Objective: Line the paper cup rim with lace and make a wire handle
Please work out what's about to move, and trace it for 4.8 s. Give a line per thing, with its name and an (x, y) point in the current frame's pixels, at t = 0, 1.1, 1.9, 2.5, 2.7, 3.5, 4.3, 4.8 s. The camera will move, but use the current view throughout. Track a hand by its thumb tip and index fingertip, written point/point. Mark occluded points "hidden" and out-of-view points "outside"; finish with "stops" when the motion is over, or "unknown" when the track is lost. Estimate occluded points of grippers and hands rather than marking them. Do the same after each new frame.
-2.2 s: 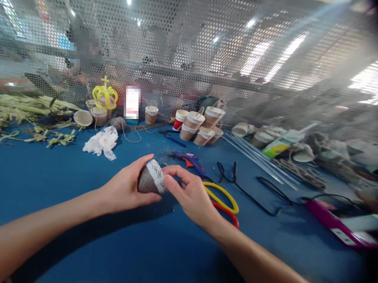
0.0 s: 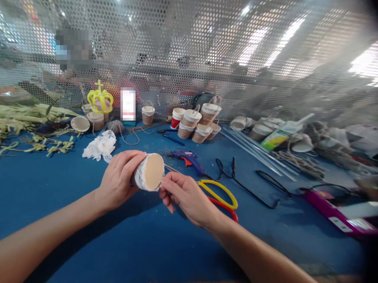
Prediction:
twine-wrapped paper cup with white lace rim: (148, 172) (149, 175) (153, 180) (154, 182) (155, 185) (157, 196) (158, 189) (158, 197)
left hand: (145, 178)/(146, 154) (144, 179)/(150, 152) (151, 194)/(155, 162) (154, 204)/(156, 166) (155, 209)/(158, 169) (154, 227)/(164, 181) (159, 216)/(160, 174) (154, 230)/(166, 196)
right hand: (159, 177)/(164, 190) (158, 180)/(164, 191) (165, 173)/(171, 181) (167, 169)/(168, 176) (167, 170)/(171, 181) (164, 172)/(164, 172) (168, 169)/(169, 176) (166, 172)/(168, 180)

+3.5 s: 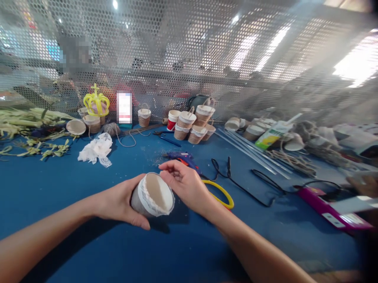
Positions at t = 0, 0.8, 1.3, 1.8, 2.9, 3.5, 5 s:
twine-wrapped paper cup with white lace rim: (152, 197) (153, 190) (153, 198) (153, 202) (148, 220) (146, 186) (144, 172)
left hand: (150, 229)/(160, 182) (155, 217)/(155, 175) (148, 230)/(161, 196) (143, 236)/(162, 205) (129, 233)/(162, 225) (151, 190)/(154, 182) (146, 187)/(141, 162)
right hand: (160, 173)/(160, 172) (163, 169)/(164, 176) (161, 172)/(164, 180) (160, 173)/(157, 179) (153, 185)/(153, 189) (170, 158)/(162, 160) (172, 155)/(170, 157)

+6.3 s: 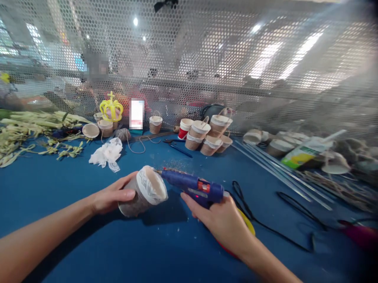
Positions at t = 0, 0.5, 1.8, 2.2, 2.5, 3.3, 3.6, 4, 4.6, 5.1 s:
twine-wrapped paper cup with white lace rim: (143, 192) (142, 190) (137, 180) (136, 177) (137, 178) (136, 189) (137, 189) (138, 187) (136, 183) (136, 181)
blue hot glue gun: (196, 189) (193, 189) (193, 189) (194, 189) (199, 180) (185, 183) (183, 184) (189, 184) (186, 181) (179, 185)
left hand: (133, 193)/(152, 176) (132, 193)/(151, 176) (129, 186)/(143, 165) (129, 183)/(141, 161) (124, 184)/(144, 169) (119, 167)/(148, 186) (121, 167)/(149, 185) (129, 170)/(147, 183) (119, 166)/(144, 181) (118, 168)/(144, 180)
right hand: (184, 194)/(184, 196) (184, 191)/(183, 196) (184, 193)/(185, 194) (185, 193)/(185, 195) (186, 188)/(183, 197) (182, 189)/(181, 204) (180, 191)/(178, 206) (175, 193)/(186, 216) (182, 186)/(179, 202) (179, 190)/(178, 199)

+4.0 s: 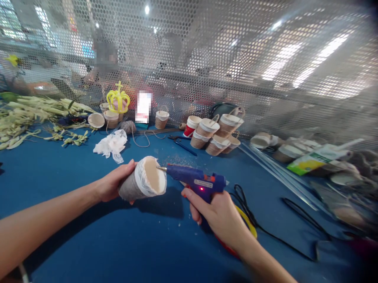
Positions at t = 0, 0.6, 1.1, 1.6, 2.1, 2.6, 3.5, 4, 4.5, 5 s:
twine-wrapped paper cup with white lace rim: (144, 179) (141, 175) (142, 173) (143, 174) (144, 181) (143, 185) (146, 172) (145, 173) (145, 182) (144, 182)
blue hot glue gun: (198, 181) (195, 177) (189, 181) (196, 181) (203, 179) (200, 182) (193, 177) (197, 181) (201, 179) (203, 180)
left hand: (136, 161)/(152, 176) (125, 156)/(150, 174) (125, 158)/(149, 172) (132, 161)/(148, 168) (137, 165)/(153, 174) (138, 165)/(152, 182) (130, 168)/(149, 170) (134, 168)/(150, 167) (135, 172)/(152, 180) (134, 172)/(151, 179)
right hand: (181, 189)/(191, 212) (189, 182)/(185, 198) (186, 185)/(184, 195) (183, 184)/(180, 199) (187, 190)/(192, 206) (185, 193)/(203, 219) (186, 183)/(182, 196) (185, 188)/(185, 200) (188, 188)/(188, 197) (190, 189)/(192, 203)

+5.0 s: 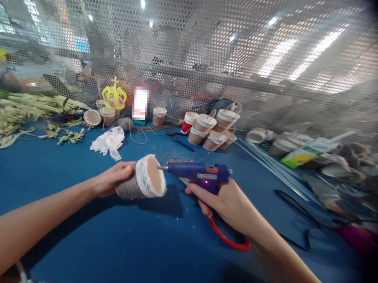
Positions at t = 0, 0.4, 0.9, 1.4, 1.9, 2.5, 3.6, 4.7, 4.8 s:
twine-wrapped paper cup with white lace rim: (142, 178) (142, 173) (145, 165) (145, 165) (142, 161) (142, 160) (146, 167) (145, 172) (144, 174)
blue hot glue gun: (201, 174) (203, 175) (204, 177) (203, 176) (205, 177) (208, 165) (197, 173) (201, 176) (208, 173)
left hand: (132, 168)/(150, 174) (132, 168)/(149, 167) (138, 170)/(145, 160) (138, 171)/(145, 158) (138, 168)/(142, 153) (131, 169)/(144, 156) (131, 175)/(149, 161) (133, 174)/(150, 168) (133, 173)/(150, 173)
right hand: (188, 183)/(190, 196) (189, 186)/(190, 198) (188, 183)/(194, 194) (188, 182)/(198, 195) (190, 185)/(201, 202) (197, 174)/(191, 183) (186, 179)/(180, 192) (189, 186)/(189, 195) (192, 184)/(192, 193)

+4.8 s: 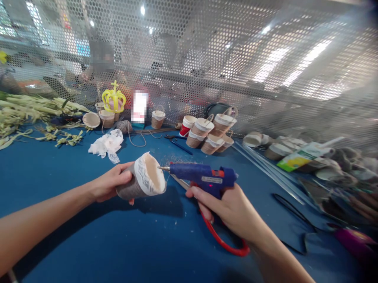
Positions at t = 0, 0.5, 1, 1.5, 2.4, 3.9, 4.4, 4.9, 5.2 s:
twine-wrapped paper cup with white lace rim: (142, 177) (141, 184) (141, 181) (145, 173) (142, 169) (143, 185) (142, 184) (140, 178) (139, 185)
blue hot glue gun: (205, 177) (203, 179) (203, 179) (199, 171) (196, 177) (202, 185) (203, 185) (203, 184) (204, 182)
left hand: (131, 176)/(148, 176) (131, 179)/(151, 180) (129, 178)/(149, 176) (134, 187)/(149, 164) (138, 179)/(141, 159) (133, 175)/(154, 179) (132, 173)/(152, 181) (129, 170)/(148, 178) (130, 174)/(153, 180)
right hand: (189, 187)/(189, 197) (189, 191)/(190, 200) (189, 191)/(191, 202) (191, 178)/(187, 193) (183, 184)/(182, 198) (188, 192)/(187, 193) (187, 192)/(191, 197) (187, 194)/(191, 198) (188, 190)/(190, 200)

